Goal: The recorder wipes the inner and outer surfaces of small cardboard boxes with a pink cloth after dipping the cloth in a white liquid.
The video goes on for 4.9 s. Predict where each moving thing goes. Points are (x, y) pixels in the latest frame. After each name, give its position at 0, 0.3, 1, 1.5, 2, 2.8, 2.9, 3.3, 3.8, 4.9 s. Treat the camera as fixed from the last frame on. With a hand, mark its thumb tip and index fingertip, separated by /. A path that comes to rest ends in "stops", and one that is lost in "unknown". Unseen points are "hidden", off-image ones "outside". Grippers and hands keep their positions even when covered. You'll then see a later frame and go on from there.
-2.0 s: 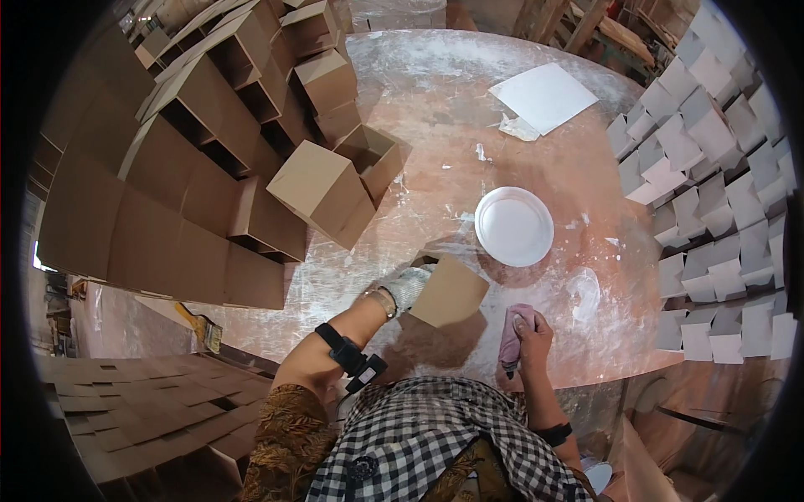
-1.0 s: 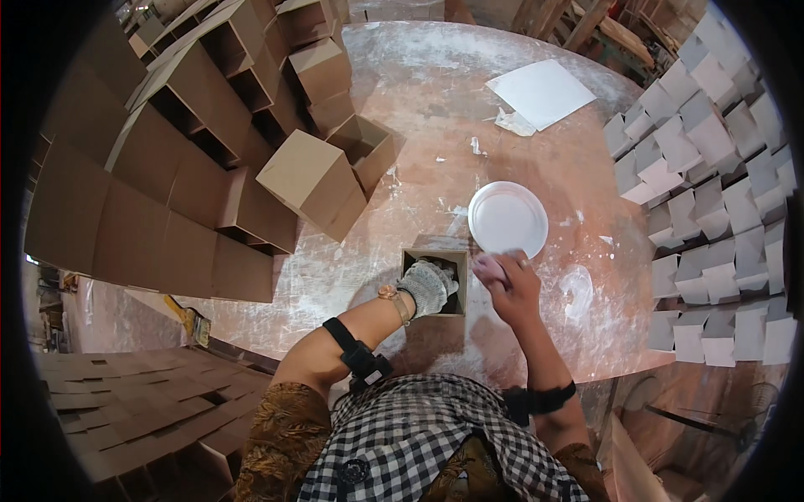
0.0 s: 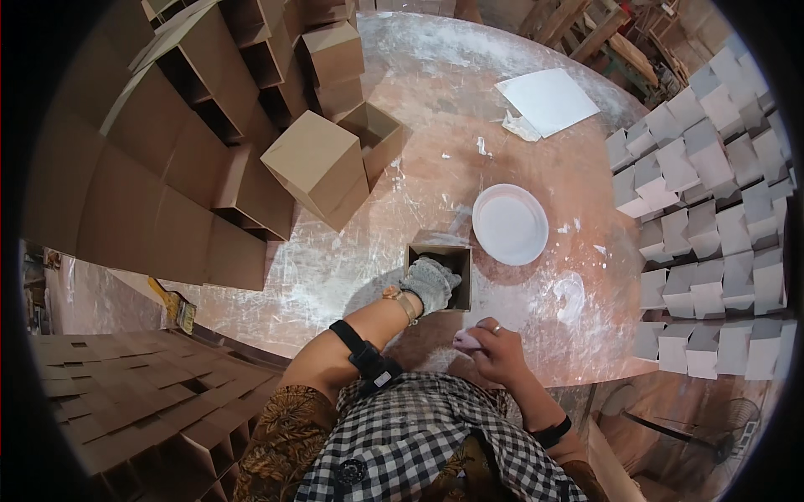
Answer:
small cardboard box: (440, 276) (443, 271) (444, 271) (437, 269) (446, 307) (439, 316) (439, 315) (422, 300) (417, 297) (436, 294)
pink cloth: (466, 340) (484, 249) (468, 242) (429, 238) (538, 294) (490, 352) (491, 352) (510, 337) (448, 285) (498, 333)
left hand: (445, 292)/(452, 281) (459, 300)/(452, 285) (459, 300)/(457, 283) (466, 283)/(462, 271) (448, 346)/(449, 333) (433, 359)/(439, 345) (431, 360)/(437, 345) (430, 339)/(439, 321) (426, 329)/(436, 315) (437, 304)/(433, 295)
right hand: (477, 344)/(470, 332) (483, 257)/(484, 245) (464, 251)/(469, 245) (432, 243)/(439, 236) (539, 286)/(540, 271) (501, 364)/(489, 351) (504, 365)/(494, 352) (509, 349)/(513, 331) (458, 299)/(448, 278) (500, 326)/(499, 315)

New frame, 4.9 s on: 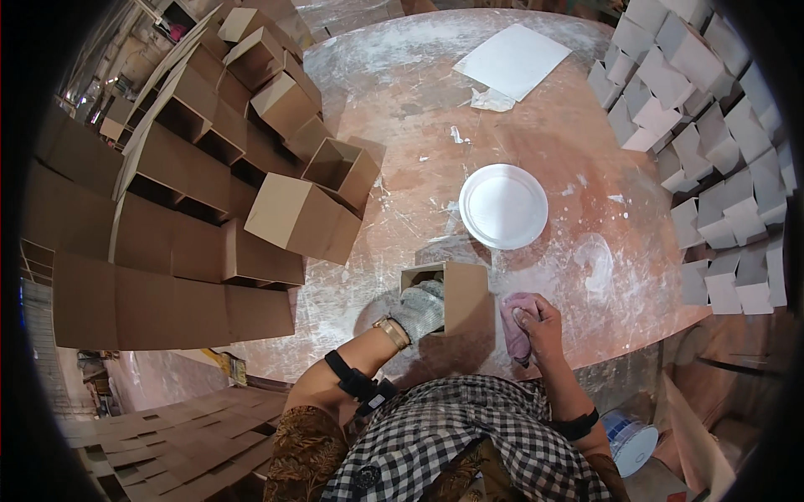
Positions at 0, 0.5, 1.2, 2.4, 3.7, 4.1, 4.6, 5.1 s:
small cardboard box: (448, 297) (475, 294) (474, 293) (464, 292) (467, 309) (469, 308) (469, 305) (478, 302)
pink cloth: (516, 323) (494, 271) (511, 292) (499, 276) (527, 228) (549, 240) (490, 285) (503, 269)
left hand: (451, 308)/(446, 298) (491, 305)/(486, 293) (491, 308)/(487, 297) (486, 303)/(480, 291) (472, 315)/(469, 289) (473, 319)/(467, 291) (478, 317)/(474, 287) (478, 318)/(477, 288)
right hand: (517, 315)/(513, 303) (505, 277)/(497, 259) (514, 300)/(513, 287) (499, 280)/(502, 267) (524, 215)/(525, 218) (550, 210)/(538, 209) (494, 290)/(491, 276) (511, 271)/(504, 259)

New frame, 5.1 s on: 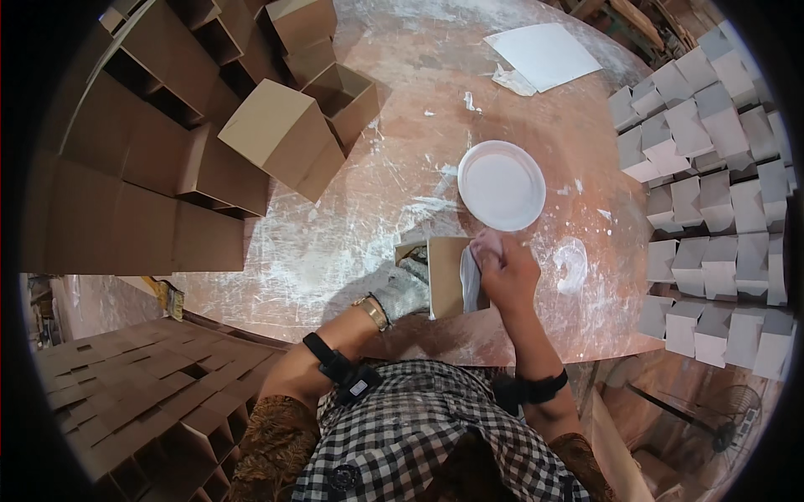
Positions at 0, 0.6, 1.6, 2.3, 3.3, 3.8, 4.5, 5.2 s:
small cardboard box: (448, 276) (442, 276) (443, 274) (446, 275) (435, 264) (434, 268) (441, 269) (446, 261)
pink cloth: (486, 248) (454, 309) (456, 230) (451, 308) (488, 253) (498, 294) (469, 306) (457, 301)
left hand: (446, 293)/(450, 261) (445, 292)/(446, 266) (461, 288)/(460, 266) (435, 308)/(429, 287) (434, 285)/(434, 262) (439, 283)/(437, 263) (442, 290)/(441, 267) (448, 269)/(453, 256)
right hand: (493, 252)/(490, 238) (456, 316)/(452, 306) (467, 238)/(465, 223) (457, 316)/(455, 300) (494, 258)/(491, 242) (509, 290)/(501, 277) (476, 310)/(465, 302) (468, 294)/(452, 286)

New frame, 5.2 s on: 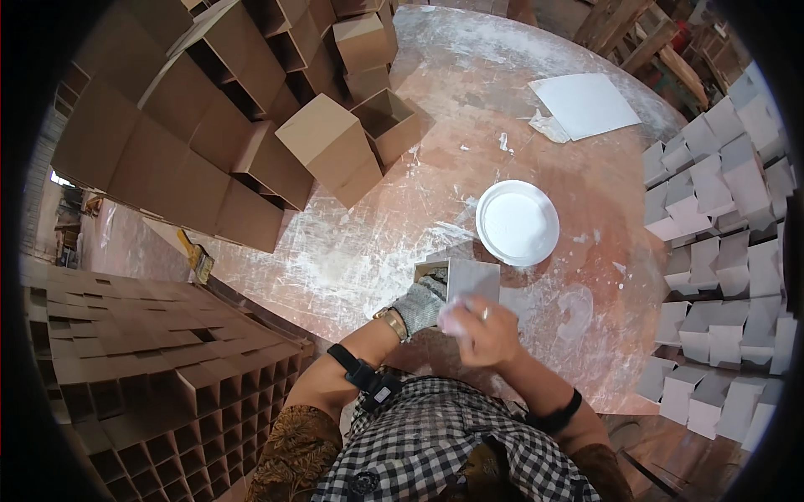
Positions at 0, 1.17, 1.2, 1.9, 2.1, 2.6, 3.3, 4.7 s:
small cardboard box: (460, 286) (455, 291) (453, 291) (459, 290) (452, 291) (451, 293) (463, 290) (444, 300)
pink cloth: (454, 318) (470, 310) (476, 291) (489, 257) (470, 302) (456, 280) (441, 350) (511, 334)
left hand: (460, 293)/(468, 283) (460, 310)/(467, 285) (458, 309)/(464, 285) (454, 302)/(461, 283) (455, 309)/(456, 285) (462, 302)/(466, 283) (460, 312)/(460, 290) (455, 300)/(454, 281)
right hand: (466, 314)/(452, 303) (482, 320)/(472, 309) (486, 304)/(476, 292) (499, 275)/(491, 258) (486, 311)/(474, 301) (472, 295)/(458, 283) (454, 354)/(442, 350) (520, 319)/(518, 305)

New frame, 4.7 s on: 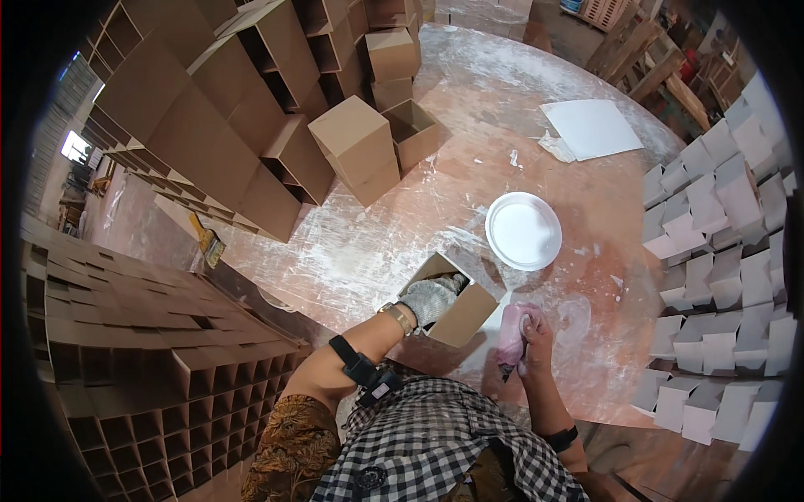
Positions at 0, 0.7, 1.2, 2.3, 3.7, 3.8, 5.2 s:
small cardboard box: (450, 300) (453, 291) (472, 305) (476, 304) (457, 301) stops
pink cloth: (513, 334) (471, 319) (519, 327) (479, 355) (514, 307) (510, 301) (520, 246)
left hand: (461, 299)/(460, 283) (462, 294)/(456, 288) (481, 325)/(488, 308) (480, 325)/(490, 308) (436, 320)/(443, 301) (436, 320)/(443, 302) (435, 326)/(440, 311)
right hand: (521, 319)/(520, 307) (487, 321)/(478, 299) (519, 329)/(517, 312) (491, 362)/(485, 351) (515, 309)/(516, 292) (512, 307)/(513, 288) (520, 247)/(527, 247)

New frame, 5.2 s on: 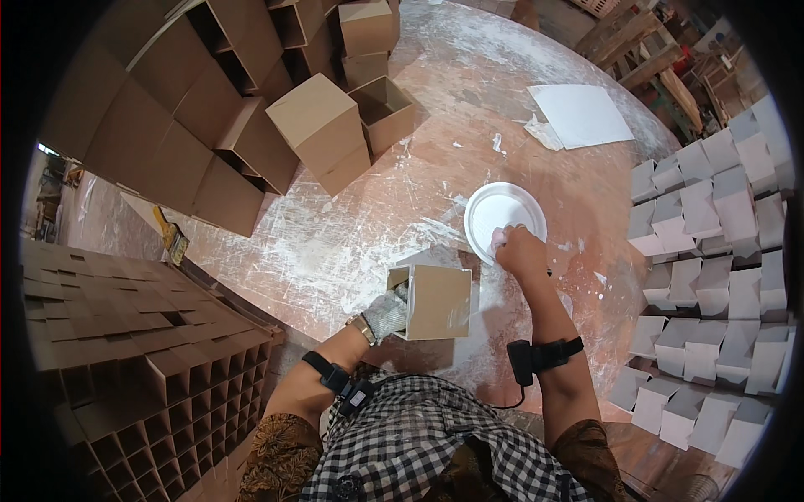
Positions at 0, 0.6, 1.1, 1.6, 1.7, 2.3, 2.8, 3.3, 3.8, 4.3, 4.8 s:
pink cloth: (500, 240) (514, 277) (458, 311) (441, 341) (458, 299) (428, 289) (431, 332) (432, 345) (428, 346) (443, 311) (459, 299)
left hand: (408, 320)/(413, 304) (406, 316)/(409, 305) (410, 313)/(412, 300) (419, 312)/(423, 296) (422, 311)/(427, 295) (423, 307)/(430, 286) (438, 316)/(445, 287) (434, 310)/(441, 290) (434, 306)/(442, 294) (432, 301)/(441, 289) (428, 304)/(435, 287)
right hand: (500, 241)/(508, 240) (512, 281)/(511, 272) (469, 321)/(459, 308) (459, 342)/(445, 331) (469, 311)/(457, 295) (445, 302)/(430, 287) (448, 335)/(434, 327) (446, 342)/(432, 338) (442, 348)/(427, 349) (454, 322)/(445, 315) (472, 310)/(461, 299)

